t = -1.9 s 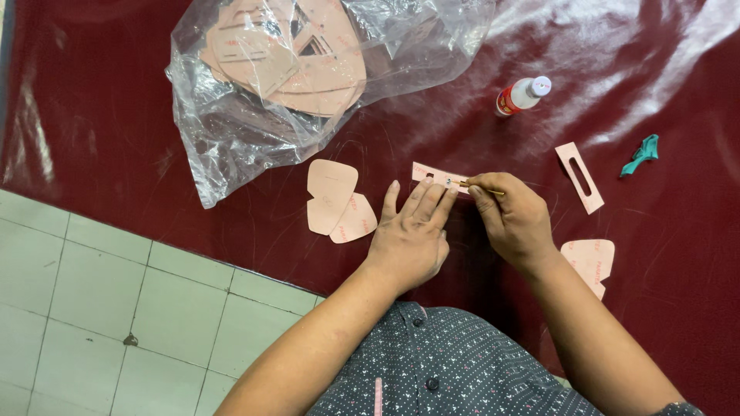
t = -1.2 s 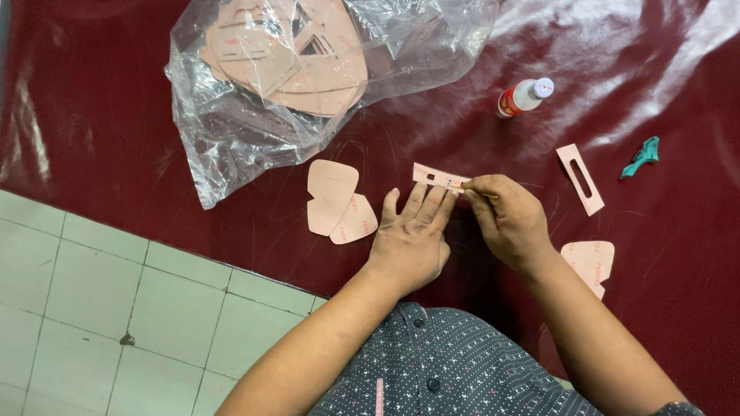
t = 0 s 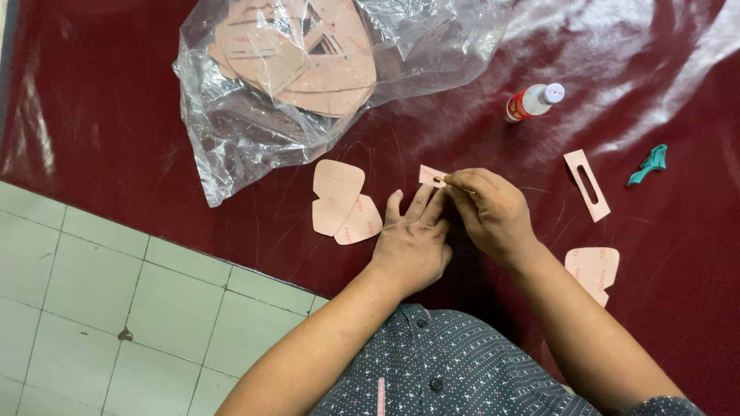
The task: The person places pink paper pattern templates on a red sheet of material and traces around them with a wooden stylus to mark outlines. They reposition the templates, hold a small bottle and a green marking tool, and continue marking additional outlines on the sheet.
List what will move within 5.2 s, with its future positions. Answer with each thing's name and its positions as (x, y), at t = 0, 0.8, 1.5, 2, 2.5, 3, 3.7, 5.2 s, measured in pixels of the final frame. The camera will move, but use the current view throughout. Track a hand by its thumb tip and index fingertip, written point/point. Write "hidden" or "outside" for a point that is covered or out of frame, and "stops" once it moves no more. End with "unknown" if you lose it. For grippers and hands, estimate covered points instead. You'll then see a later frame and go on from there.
thin gold stylus: (459, 186) hidden hidden hidden hidden hidden outside outside
pink strip template with two holes: (443, 179) (436, 224) (421, 241) (421, 241) (421, 241) (423, 240) (425, 250) (439, 268)
pink notched template: (593, 274) (618, 314) (635, 349) (609, 342) (606, 320) (502, 298) (511, 305) (511, 305)
clear plastic bag of pink templates: (303, 75) (303, 75) (303, 75) (290, 26) outside (287, 23) stops
left hand: (445, 245)/(443, 220) (449, 298)/(452, 254) (395, 329)/(389, 290) (250, 106)/(260, 101) (231, 124)/(195, 28) (431, 332)/(454, 292) (549, 352)/(550, 324) (542, 351)/(543, 329)
right hand: (451, 189)/(452, 181) (627, 303)/(644, 284) (632, 373)/(664, 354) (603, 362)/(635, 351) (605, 338)/(633, 330) (511, 347)/(533, 326) outside outside

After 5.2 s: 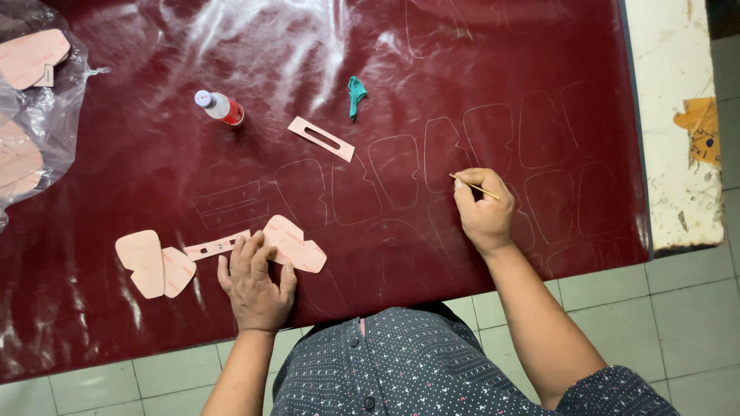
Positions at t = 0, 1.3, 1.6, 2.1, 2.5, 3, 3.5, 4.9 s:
thin gold stylus: (475, 187) (411, 172) (376, 210) (365, 210) (305, 175) (320, 175) (299, 272) hidden
pink strip template with two holes: (217, 246) (215, 244) (215, 244) (215, 244) (215, 244) (215, 244) (203, 251) (196, 262)
pink notched template: (294, 245) (294, 245) (294, 245) (294, 245) (294, 245) (294, 245) (286, 242) (461, 158)
left hand: (292, 263)/(273, 246) (282, 262)/(263, 243) (281, 261)/(262, 242) (278, 260)/(259, 242) (272, 261)/(254, 243) (268, 263)/(248, 242) (262, 274)/(233, 244) (268, 278)/(237, 253)
right hand: (460, 180)/(464, 178) (389, 169)/(396, 169) (360, 210)/(363, 207) (348, 208)/(351, 205) (288, 177)/(290, 171) (292, 184)/(288, 188) (299, 279)/(280, 253) (432, 189)/(462, 153)

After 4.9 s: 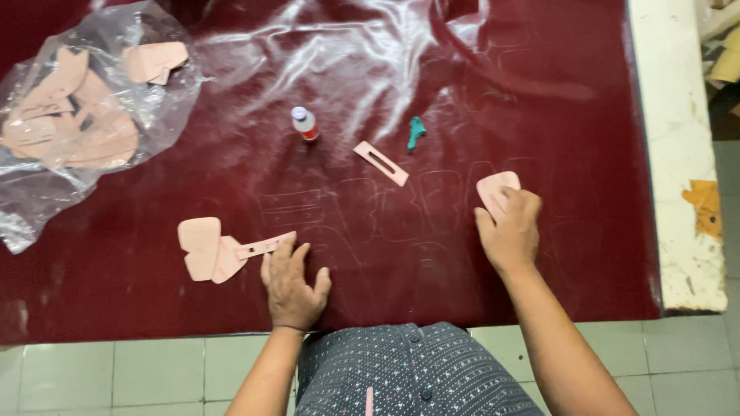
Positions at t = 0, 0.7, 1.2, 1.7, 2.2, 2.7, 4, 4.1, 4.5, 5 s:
thin gold stylus: hidden (518, 205) (549, 207) (578, 209) (566, 210) (565, 208) (552, 206) (541, 204) (497, 197) (492, 194)
pink strip template with two holes: (266, 245) (263, 242) (271, 238) (280, 235) stops
pink notched template: (499, 196) (498, 196) (498, 198) (555, 211) (547, 211) (547, 205) (538, 199) (534, 199) (479, 214) (477, 206)
left hand: (326, 270)/(305, 242) (319, 265)/(299, 237) (332, 250)/(317, 226) (437, 245)/(405, 222) (448, 244)/(416, 221) (445, 246)/(413, 225) (431, 251)/(400, 231) (428, 251)/(397, 231) (421, 256)/(390, 236) (417, 257)/(387, 237)
right hand: (479, 215)/(509, 188) (479, 211)/(520, 198) (494, 210)/(525, 196) (576, 213)/(588, 205) (567, 212)/(582, 205) (563, 207)/(579, 203) (546, 203)/(564, 207) (541, 203)/(558, 206) (496, 200)/(501, 195) (424, 141)/(418, 114)

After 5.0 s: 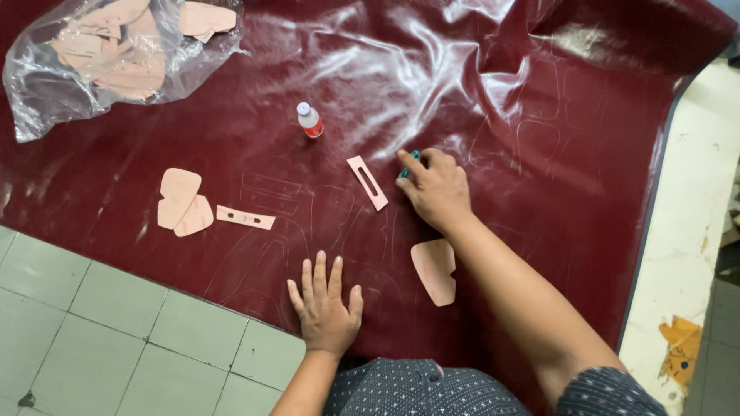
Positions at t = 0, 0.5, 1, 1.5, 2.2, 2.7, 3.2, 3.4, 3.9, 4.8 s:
small bottle with red label: (310, 121) (310, 121) (319, 123) (492, 258) (507, 249) (503, 245) (493, 241) (434, 218) (420, 221) (414, 225)
small green cloth: (409, 164) (486, 232) (537, 310) (509, 255) (503, 262) (499, 262) (518, 253) (600, 210) (596, 199) (622, 169)
left hand: (358, 289)/(337, 259) (341, 211)/(306, 187) (356, 110)/(330, 92) (532, 270)/(537, 237) (549, 252)/(573, 231) (544, 248)/(569, 228) (538, 239)/(553, 214) (492, 211)/(487, 185) (466, 206)/(469, 184) (459, 209)/(460, 188)
right hand: (400, 182)/(402, 154) (494, 236)/(494, 224) (559, 314)/(551, 297) (557, 263)/(552, 252) (552, 262)/(540, 248) (549, 258)/(535, 245) (570, 251)/(565, 240) (639, 204)/(641, 202) (632, 193)/(634, 193) (655, 158)/(650, 163)

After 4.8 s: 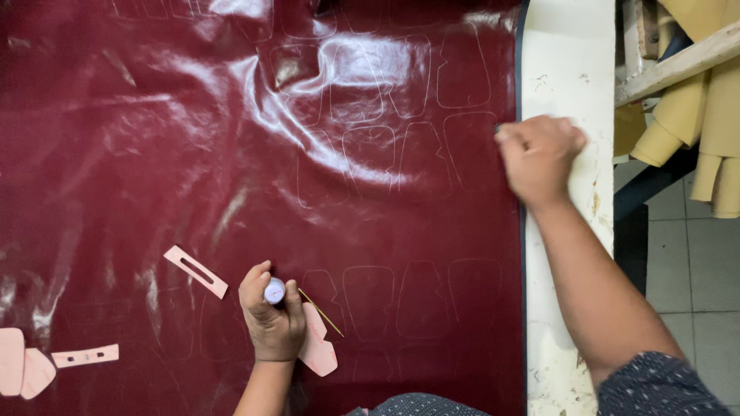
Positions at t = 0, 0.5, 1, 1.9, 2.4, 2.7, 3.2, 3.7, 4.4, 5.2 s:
small bottle with red label: (274, 295) (274, 294) (275, 293) (275, 292) (274, 292) (274, 292) (272, 293) (268, 295) (266, 296) (318, 293)
small green cloth: (498, 131) (495, 112) (491, 99) (435, 124) (428, 156) (437, 155) (434, 178) (431, 191) (448, 201) (438, 207)
left hand: (292, 282)/(266, 274) (291, 282)/(266, 274) (291, 281)/(266, 273) (291, 280)/(266, 272) (290, 281)/(264, 271) (290, 281)/(265, 272) (288, 282)/(263, 273) (287, 287)/(260, 276) (285, 290)/(258, 276) (337, 296)/(313, 269)
right hand: (502, 133)/(500, 140) (499, 115)/(500, 118) (481, 110)/(483, 114) (444, 124)/(444, 129) (441, 157)/(442, 157) (455, 165)/(444, 161) (451, 183)/(443, 181) (451, 198)/(445, 195) (459, 209)/(457, 205) (460, 212)/(455, 207)

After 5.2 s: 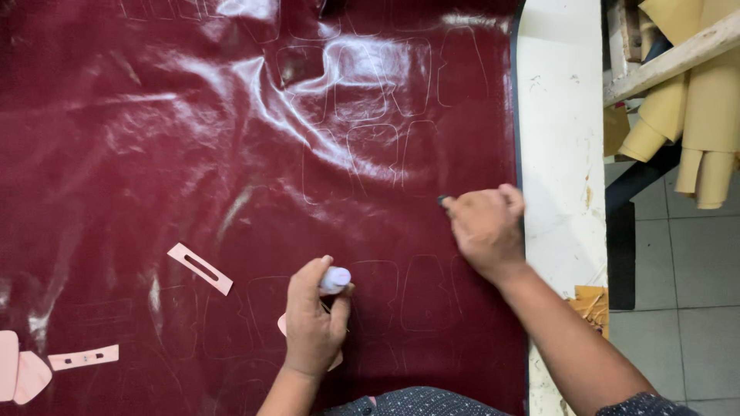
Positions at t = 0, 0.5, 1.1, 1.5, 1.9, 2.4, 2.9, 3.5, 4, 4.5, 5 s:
small bottle with red label: (331, 283) (380, 268) (384, 261) (294, 264) (279, 272) (278, 273) (275, 272) (274, 271) stops
small green cloth: (443, 201) (408, 257) (397, 268) (445, 186) (436, 180) (457, 174) (419, 154) (408, 131) (416, 115) (390, 126) (413, 144)
left hand: (349, 286)/(326, 260) (373, 285)/(373, 256) (386, 276)/(393, 252) (314, 260)/(292, 240) (297, 264)/(272, 249) (296, 264)/(269, 247) (294, 263)/(265, 246) stops
right hand: (463, 205)/(459, 201) (422, 265)/(410, 257) (408, 266)/(393, 255) (445, 197)/(445, 192) (437, 185)/(442, 198) (456, 184)/(455, 188) (419, 168)/(416, 166) (407, 140)/(410, 148) (407, 127)/(415, 143) (408, 131)/(418, 145) (428, 152)/(419, 144)

